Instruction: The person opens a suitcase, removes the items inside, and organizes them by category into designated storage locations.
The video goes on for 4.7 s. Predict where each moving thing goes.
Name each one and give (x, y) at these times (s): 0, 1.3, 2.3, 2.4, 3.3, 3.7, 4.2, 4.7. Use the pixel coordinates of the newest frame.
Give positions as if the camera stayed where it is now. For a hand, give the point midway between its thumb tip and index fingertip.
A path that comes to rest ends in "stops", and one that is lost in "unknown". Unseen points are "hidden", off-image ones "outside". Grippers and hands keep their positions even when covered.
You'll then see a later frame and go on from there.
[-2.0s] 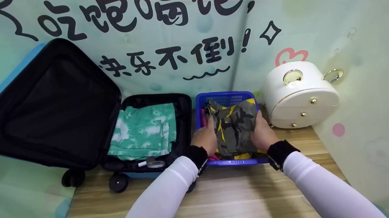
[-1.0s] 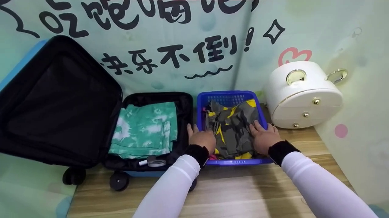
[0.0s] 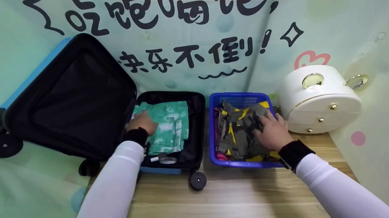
green tie-dye garment: (163, 127) (161, 125) (164, 120) (166, 118) (205, 83) (229, 85) (250, 102) (252, 117)
left hand: (152, 112) (141, 132) (145, 106) (149, 105) (183, 80) (203, 83) (222, 99) (225, 111)
right hand: (255, 119) (181, 127) (178, 130) (179, 127) (218, 95) (245, 95) (266, 104) (269, 117)

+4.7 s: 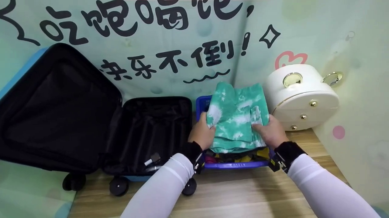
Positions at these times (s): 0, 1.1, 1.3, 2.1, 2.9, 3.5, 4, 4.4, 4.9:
green tie-dye garment: (236, 118) (233, 128) stops
left hand: (211, 113) (214, 124) (213, 125) (214, 127) (215, 126) (180, 116) (157, 122) (153, 127) (152, 130)
right hand: (254, 117) (252, 120) (251, 122) (248, 125) (247, 124) (255, 121) (305, 99) (313, 97) (307, 99)

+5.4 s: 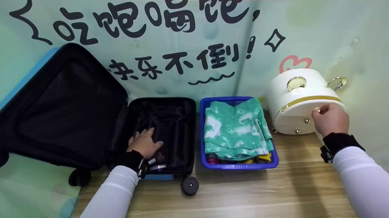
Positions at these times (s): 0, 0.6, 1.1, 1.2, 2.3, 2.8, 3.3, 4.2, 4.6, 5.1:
nail polish bottle with white cap: (156, 159) (156, 159) (156, 159) (156, 159) hidden hidden hidden hidden (274, 110) (321, 110)
cream arched drawer with gold knob: (314, 107) (317, 115) (319, 119) stops
right hand: (315, 107) (322, 119) (326, 127) (326, 128) (332, 129) (325, 132) (317, 129) (228, 133) (270, 104) (322, 102)

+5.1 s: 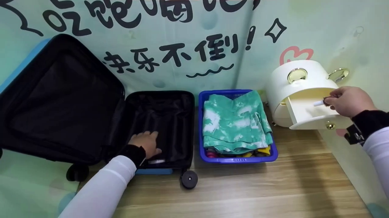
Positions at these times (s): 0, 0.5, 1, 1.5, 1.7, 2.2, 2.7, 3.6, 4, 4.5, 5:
nail polish bottle with white cap: (323, 102) (318, 110) (312, 110) (313, 109) (313, 109) (313, 109) (313, 109) hidden hidden hidden hidden
cream arched drawer with gold knob: (319, 113) (319, 113) (319, 113) (319, 113) (319, 113) (319, 113) (316, 107) (304, 97) (312, 97) stops
cream rectangular drawer with gold knob: hidden hidden hidden hidden hidden hidden (293, 111) (293, 111) (293, 111) (303, 111) (308, 113)
right hand: (323, 94) (322, 101) (320, 104) (320, 98) (324, 98) (332, 110) (326, 100) (309, 85) (311, 85) (308, 105) (305, 112)

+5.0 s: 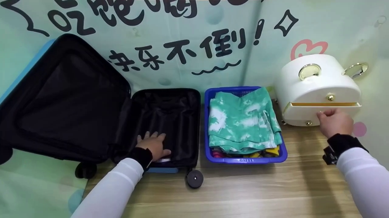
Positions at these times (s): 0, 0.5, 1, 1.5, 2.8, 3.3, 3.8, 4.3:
round dark blue compact: (163, 160) (163, 160) (163, 160) (163, 160) (169, 127) (231, 135) (283, 110) (328, 111)
cream rectangular drawer with gold knob: (321, 113) (326, 121) (329, 122) stops
right hand: (317, 110) (324, 125) (327, 130) (330, 132) (332, 128) (242, 127) (285, 101) (332, 101)

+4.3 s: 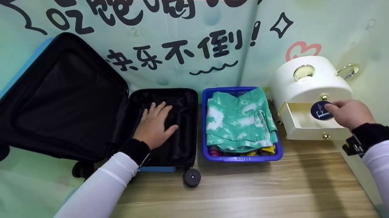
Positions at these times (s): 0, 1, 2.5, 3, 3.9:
round dark blue compact: (322, 110) (313, 121) (303, 110) (303, 110) hidden
cream rectangular drawer with gold knob: (322, 123) (322, 123) (319, 118) (314, 112) hidden
right hand: (325, 101) (318, 114) (314, 122) (311, 115) unknown

